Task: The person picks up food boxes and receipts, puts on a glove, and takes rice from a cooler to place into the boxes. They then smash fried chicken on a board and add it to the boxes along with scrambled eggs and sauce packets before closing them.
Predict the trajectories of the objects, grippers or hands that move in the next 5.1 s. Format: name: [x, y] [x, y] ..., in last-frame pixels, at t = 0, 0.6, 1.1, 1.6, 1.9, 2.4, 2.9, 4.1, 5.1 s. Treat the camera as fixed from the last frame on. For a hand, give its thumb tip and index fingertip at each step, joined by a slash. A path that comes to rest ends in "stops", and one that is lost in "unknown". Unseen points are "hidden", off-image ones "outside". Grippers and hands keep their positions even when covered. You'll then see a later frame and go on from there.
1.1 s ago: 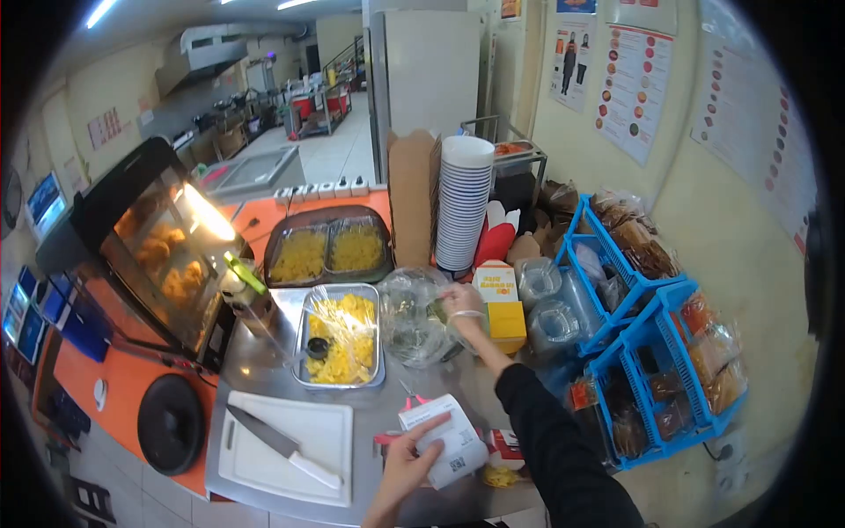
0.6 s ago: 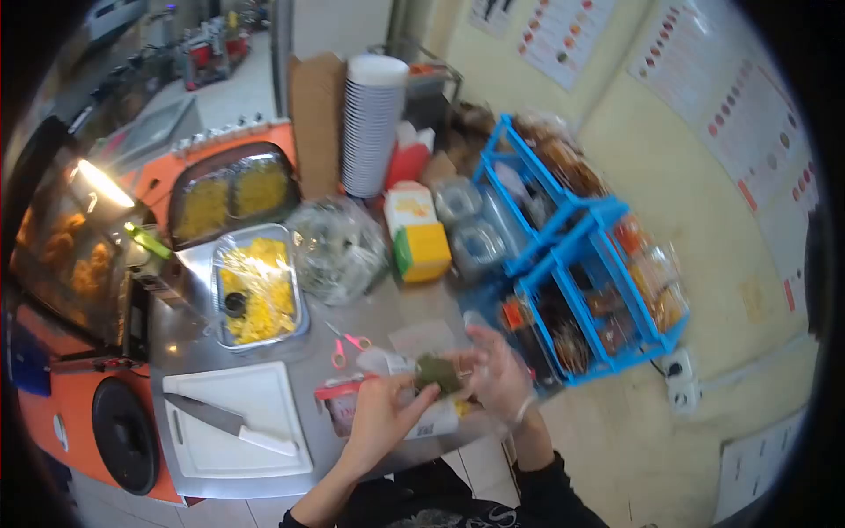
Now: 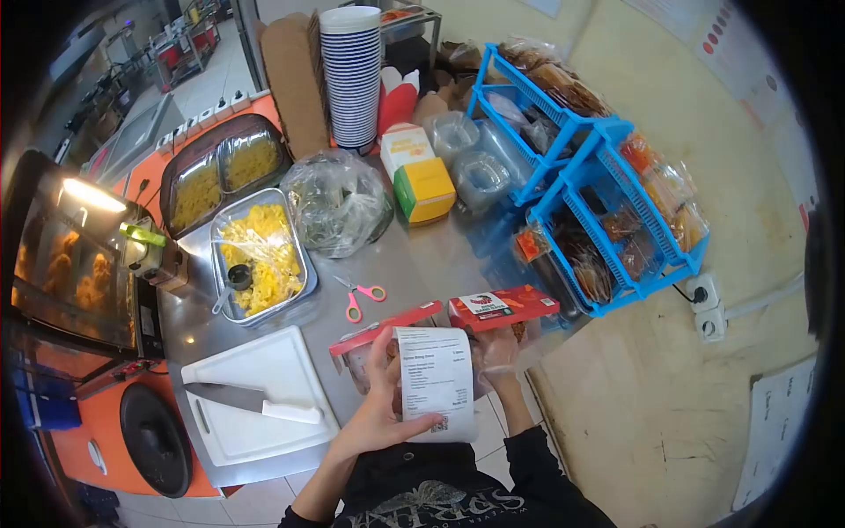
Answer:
long white printed receipt: [436, 383] [501, 237] [491, 238] [482, 239] [483, 240] [478, 235] [420, 293] [465, 410] [442, 409]
red-lidded box of chicken, rice and egg: [499, 323] [530, 293] [516, 287] [504, 299] [504, 304] [499, 302] [499, 305] [493, 312] [494, 316]
dark red sauce packet: hidden hidden hidden hidden hidden [553, 308] [470, 317] [475, 329] [475, 329]
left hand: [440, 415]/[386, 324] [497, 282]/[495, 263] [488, 264]/[484, 262] [481, 265]/[476, 264] [483, 266]/[479, 267] [483, 263]/[475, 262] [425, 307]/[422, 256] [452, 415]/[452, 400] [434, 426]/[414, 400]
right hand: [474, 338]/[469, 318] [521, 292]/[518, 279] [557, 227]/[556, 221] [566, 239]/[568, 232] [565, 235]/[568, 230] [558, 305]/[568, 301] [493, 320]/[507, 305] [497, 359]/[495, 353] [471, 393]/[472, 396]

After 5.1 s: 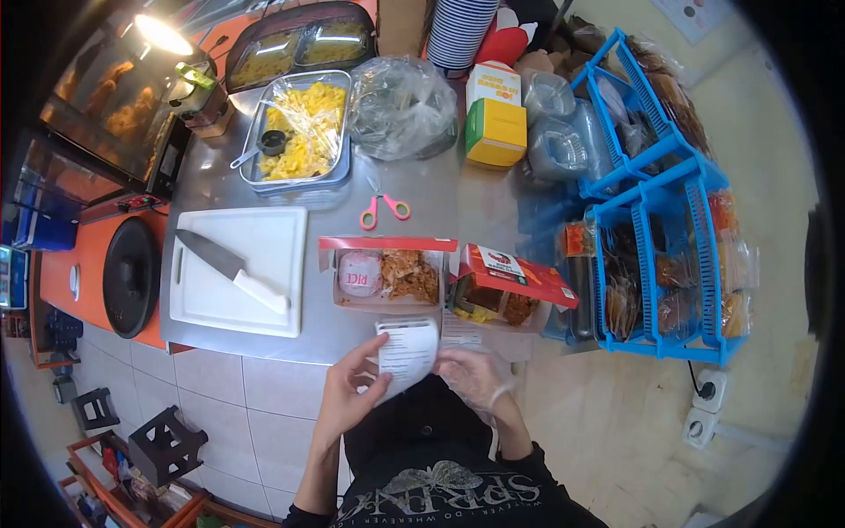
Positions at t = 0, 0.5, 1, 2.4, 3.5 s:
long white printed receipt: [405, 356] [410, 357] [408, 326] hidden [231, 270]
left hand: [387, 371]/[381, 333] [358, 380]/[372, 313] [339, 350]/[374, 279] unknown
right hand: [444, 356]/[443, 359] [434, 332]/[422, 328] [439, 306]/[426, 300] unknown

